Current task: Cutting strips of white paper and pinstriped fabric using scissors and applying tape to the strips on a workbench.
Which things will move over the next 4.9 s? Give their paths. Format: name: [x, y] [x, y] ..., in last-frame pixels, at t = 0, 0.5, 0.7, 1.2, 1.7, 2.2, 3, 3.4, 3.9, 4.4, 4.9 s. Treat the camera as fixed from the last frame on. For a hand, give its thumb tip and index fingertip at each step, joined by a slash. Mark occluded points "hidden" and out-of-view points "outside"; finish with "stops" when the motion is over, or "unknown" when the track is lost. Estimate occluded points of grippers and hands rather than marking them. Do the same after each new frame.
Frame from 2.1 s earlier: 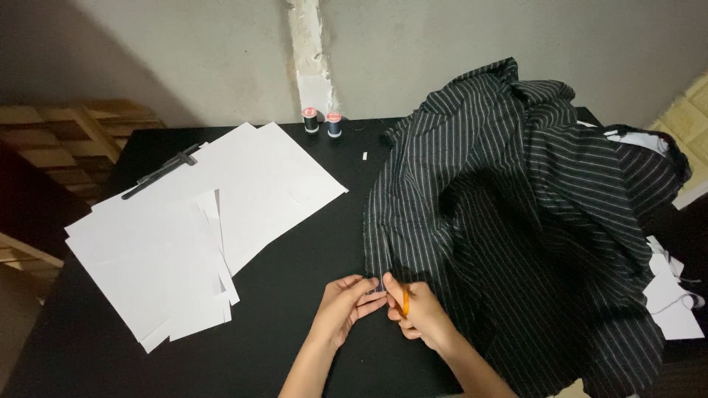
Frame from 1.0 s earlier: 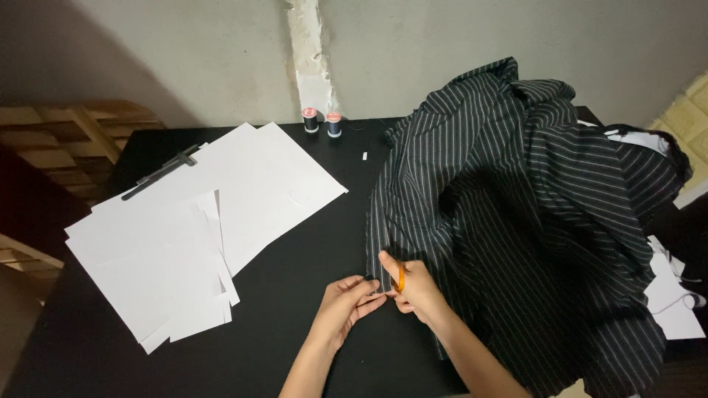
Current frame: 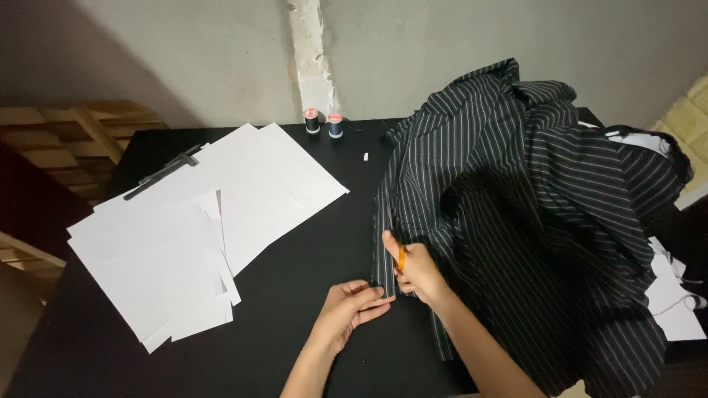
orange-handled scissors: [398, 248] [402, 236] [404, 236] [429, 281] [491, 275] [474, 222] [469, 242] [490, 255] [511, 263] [518, 266] [518, 261]
black pinstriped shirt: [522, 228] [522, 228] [522, 228] [522, 228] [522, 228] [524, 183] [535, 191] stops
white paper strip: [219, 250] [219, 250] [219, 250] [219, 250] [219, 250] [219, 250] [219, 250] [219, 250] [221, 245] [219, 252] [320, 214]
left hand: [383, 289]/[378, 293] [385, 294]/[372, 302] [385, 296]/[371, 304] [357, 282]/[351, 301] [393, 178]/[373, 175] [403, 168]/[398, 162] [432, 260]/[406, 212] [224, 252]/[200, 258] [215, 250]/[210, 262] [213, 253]/[202, 258] [311, 215]/[313, 215]
right hand: [382, 233]/[401, 262] [386, 224]/[400, 257] [387, 226]/[399, 255] [423, 277]/[438, 314] [479, 300]/[488, 294] [459, 233]/[443, 235] [458, 261]/[440, 255] [477, 277]/[473, 262] [497, 287]/[472, 270] [504, 290]/[473, 275] [506, 279]/[472, 272]

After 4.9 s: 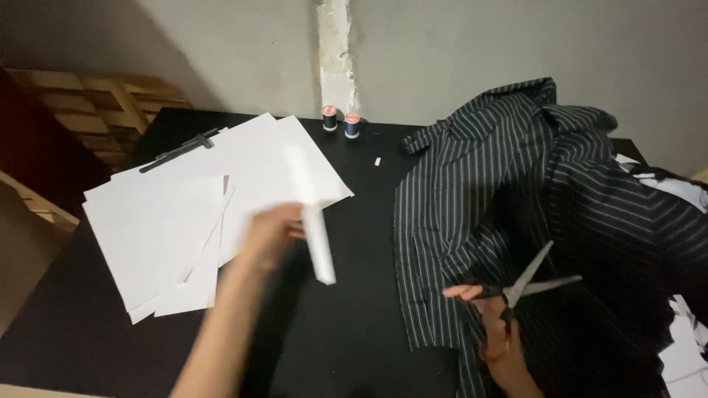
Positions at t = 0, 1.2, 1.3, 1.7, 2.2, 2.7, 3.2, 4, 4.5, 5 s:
orange-handled scissors: [512, 298] [457, 269] [445, 272] [429, 272] [419, 267] [423, 263] [421, 260] [425, 257] [437, 245] [449, 228]
white paper strip: [311, 216] [406, 280] [407, 282] [404, 281] [404, 281] [404, 281] [404, 281] [404, 281] [388, 278] [392, 272]
left hand: [303, 216]/[306, 215] [412, 265]/[414, 242] [410, 267]/[413, 243] [408, 265]/[412, 243] [406, 265]/[408, 242] [406, 265]/[408, 240] [407, 265]/[406, 243] [409, 267]/[406, 244] [377, 272]/[384, 244] [409, 219]/[400, 215]
right hand: [495, 316]/[462, 301] [453, 261]/[451, 313] [441, 260]/[443, 309] [422, 265]/[428, 310] [406, 256]/[414, 293] [419, 249]/[415, 292] [424, 258]/[415, 279] [430, 257]/[421, 276] [429, 238]/[437, 278] [444, 234]/[474, 264]

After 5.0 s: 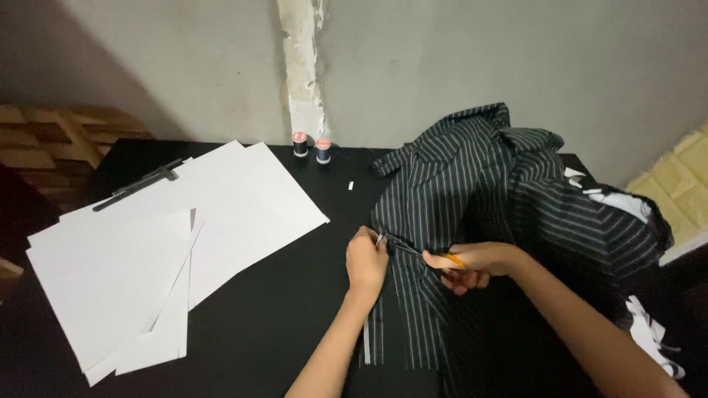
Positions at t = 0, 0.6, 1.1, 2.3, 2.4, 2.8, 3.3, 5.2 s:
orange-handled scissors: [424, 253] [432, 237] [416, 229] [406, 224] [406, 223] [335, 253] [285, 269] outside
white paper strip: [371, 298] [376, 309] [375, 306] [374, 302] [366, 300] [314, 306] [216, 296] [209, 311]
frayed pinstriped fabric strip: [377, 306] [379, 304] [378, 298] [377, 292] [378, 284] [317, 265] [228, 267] [199, 271]
left hand: [384, 243]/[374, 240] [386, 239]/[385, 242] [381, 232]/[380, 239] [381, 228]/[381, 235] [375, 224]/[375, 231] [284, 230]/[292, 230] [187, 223]/[196, 229] [390, 382]/[383, 382]
right hand: [419, 260]/[450, 287] [426, 242]/[462, 260] [413, 237]/[447, 250] [412, 240]/[436, 242] [413, 240]/[433, 243] [320, 277]/[324, 259] [263, 289]/[272, 276] outside

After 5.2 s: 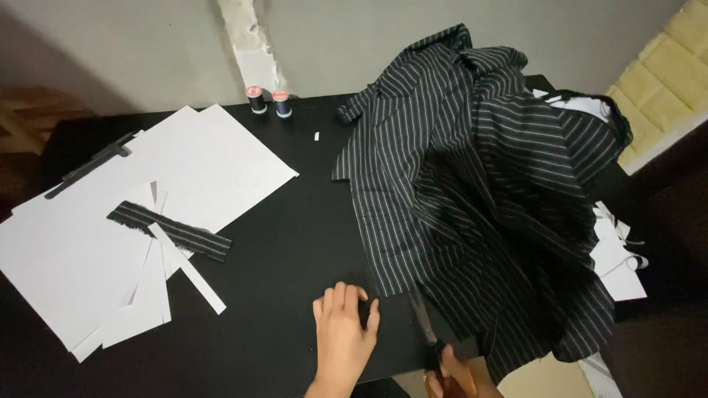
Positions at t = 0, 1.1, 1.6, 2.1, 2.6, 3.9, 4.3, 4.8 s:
orange-handled scissors: [435, 343] [429, 340] [430, 340] [426, 328] [423, 326] [420, 320] [417, 317] [414, 313]
left hand: [372, 301]/[366, 302] [376, 300]/[371, 299] [387, 287]/[393, 296] [386, 304]/[397, 287] [382, 305]/[394, 286] [383, 302]/[392, 288] [387, 302]/[394, 289] [389, 303]/[394, 288]
right hand: [435, 373]/[442, 390] [424, 346]/[440, 381] [425, 347]/[442, 387] [422, 329]/[434, 370] [419, 329]/[437, 375] [407, 318]/[429, 355] [405, 310]/[426, 357] [401, 305]/[421, 344]

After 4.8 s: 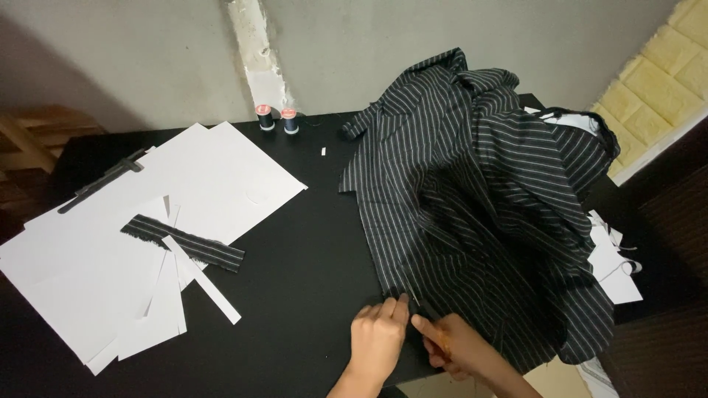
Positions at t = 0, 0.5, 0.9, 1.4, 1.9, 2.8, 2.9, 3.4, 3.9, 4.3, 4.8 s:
orange-handled scissors: [425, 321] [422, 312] [421, 312] [419, 303] [414, 292] [410, 273] [408, 266] [403, 255] [399, 247] [397, 236] [393, 226]
left hand: [400, 312]/[405, 297] [405, 305]/[404, 300] [402, 304]/[402, 302] [399, 304]/[395, 325] [400, 305]/[401, 307] [404, 306]/[404, 303] stops
right hand: [413, 313]/[433, 351] [409, 298]/[426, 341] [404, 301]/[425, 338] [400, 292]/[422, 329] [398, 281]/[418, 316] [393, 262]/[412, 294] [392, 256]/[409, 288] [385, 245]/[405, 277] [382, 241]/[402, 270] [379, 229]/[398, 259] [376, 220]/[394, 248]

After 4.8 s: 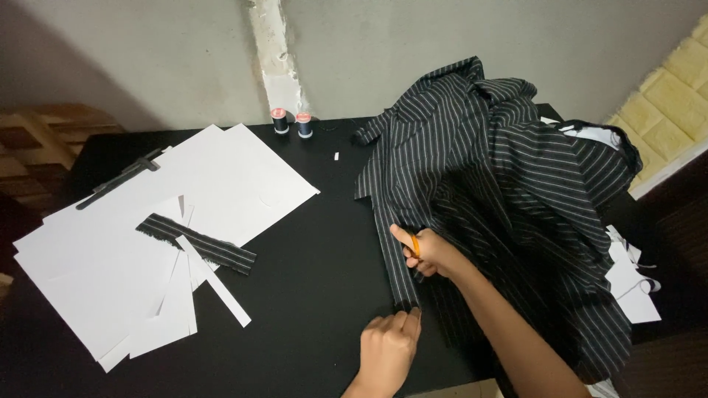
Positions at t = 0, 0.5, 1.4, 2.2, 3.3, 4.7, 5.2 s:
orange-handled scissors: [406, 234] [403, 227] [451, 192] [435, 178] [415, 173] [371, 181] [358, 249]
pinstriped fabric strip: [395, 256] [395, 257] [392, 264] [392, 241] [386, 238] [366, 228] [323, 274]
left hand: [416, 316]/[417, 313] [414, 316]/[416, 314] [391, 206]/[364, 203] [381, 193]/[369, 215] [383, 190]/[384, 195] [347, 181]/[358, 179] [293, 232]/[303, 224]
right hand: [389, 227]/[406, 256] [387, 219]/[403, 249] [445, 205]/[474, 224] [437, 185]/[472, 201] [422, 189]/[443, 186] [387, 195]/[399, 195] [335, 308]/[331, 305]

